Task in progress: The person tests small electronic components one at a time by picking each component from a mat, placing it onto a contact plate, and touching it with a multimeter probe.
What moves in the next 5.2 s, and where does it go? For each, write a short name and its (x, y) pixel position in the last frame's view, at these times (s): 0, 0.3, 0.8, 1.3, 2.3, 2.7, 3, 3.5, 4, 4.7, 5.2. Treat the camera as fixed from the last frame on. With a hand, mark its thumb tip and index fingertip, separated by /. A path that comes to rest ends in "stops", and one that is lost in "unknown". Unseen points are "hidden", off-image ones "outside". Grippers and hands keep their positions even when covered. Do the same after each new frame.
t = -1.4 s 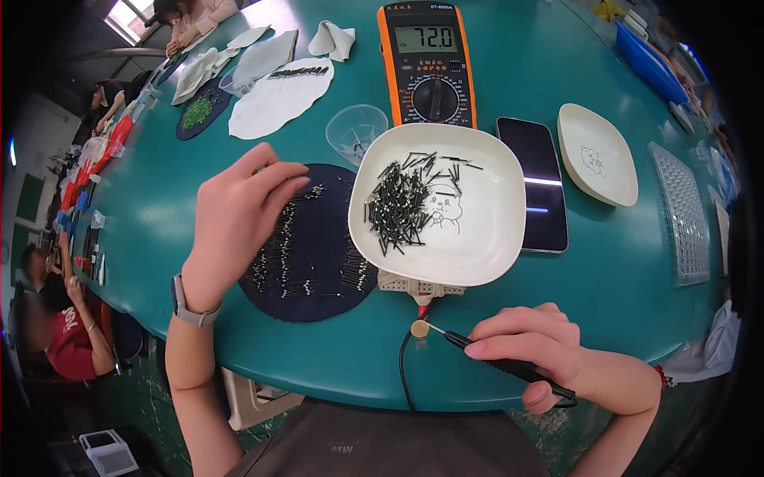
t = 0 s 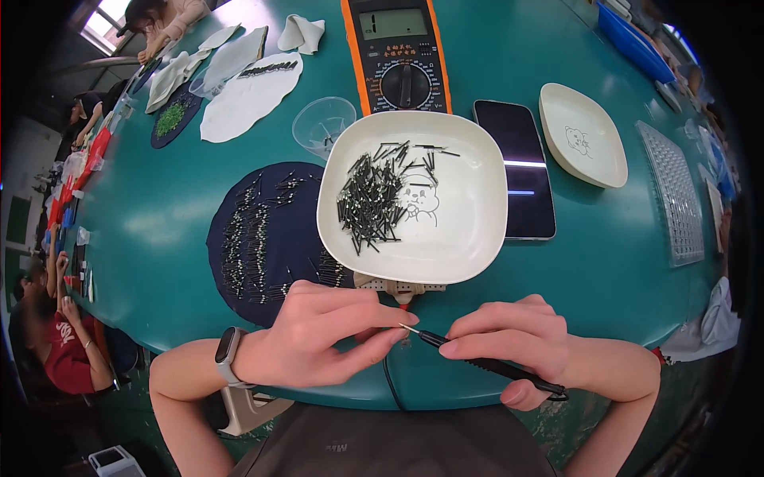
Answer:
small black electronic component: hidden hidden hidden hidden (295, 222) (401, 326) (403, 325) hidden hidden hidden hidden
small black electronic component: hidden hidden hidden hidden hidden hidden hidden hidden hidden (403, 325) (379, 310)
left hand: (391, 332)/(413, 319) (392, 333)/(411, 319) (274, 185)/(273, 179) (274, 178)/(268, 175) (285, 226)/(283, 221) (391, 331)/(396, 323) (390, 331)/(398, 323) (279, 187)/(267, 184) (264, 178)/(259, 175) (396, 334)/(395, 324) (373, 316)/(374, 306)
right hand: (481, 407)/(446, 344) (490, 409)/(450, 347) (506, 403)/(455, 344) (507, 406)/(452, 346) (489, 406)/(449, 342) (482, 405)/(449, 343) (485, 407)/(449, 344) (506, 405)/(454, 343) (495, 407)/(453, 343) (483, 406)/(449, 343) (497, 410)/(454, 344)

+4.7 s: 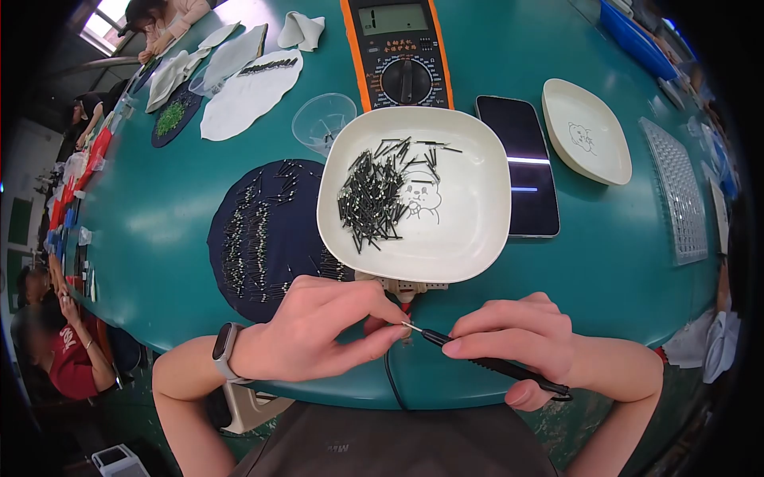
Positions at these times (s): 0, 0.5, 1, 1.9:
small black electronic component: (403, 324) (379, 309) (405, 327) (409, 322)
left hand: (396, 334)/(395, 323) (373, 316)/(373, 305) (397, 333)/(399, 325) (399, 335)/(398, 327)

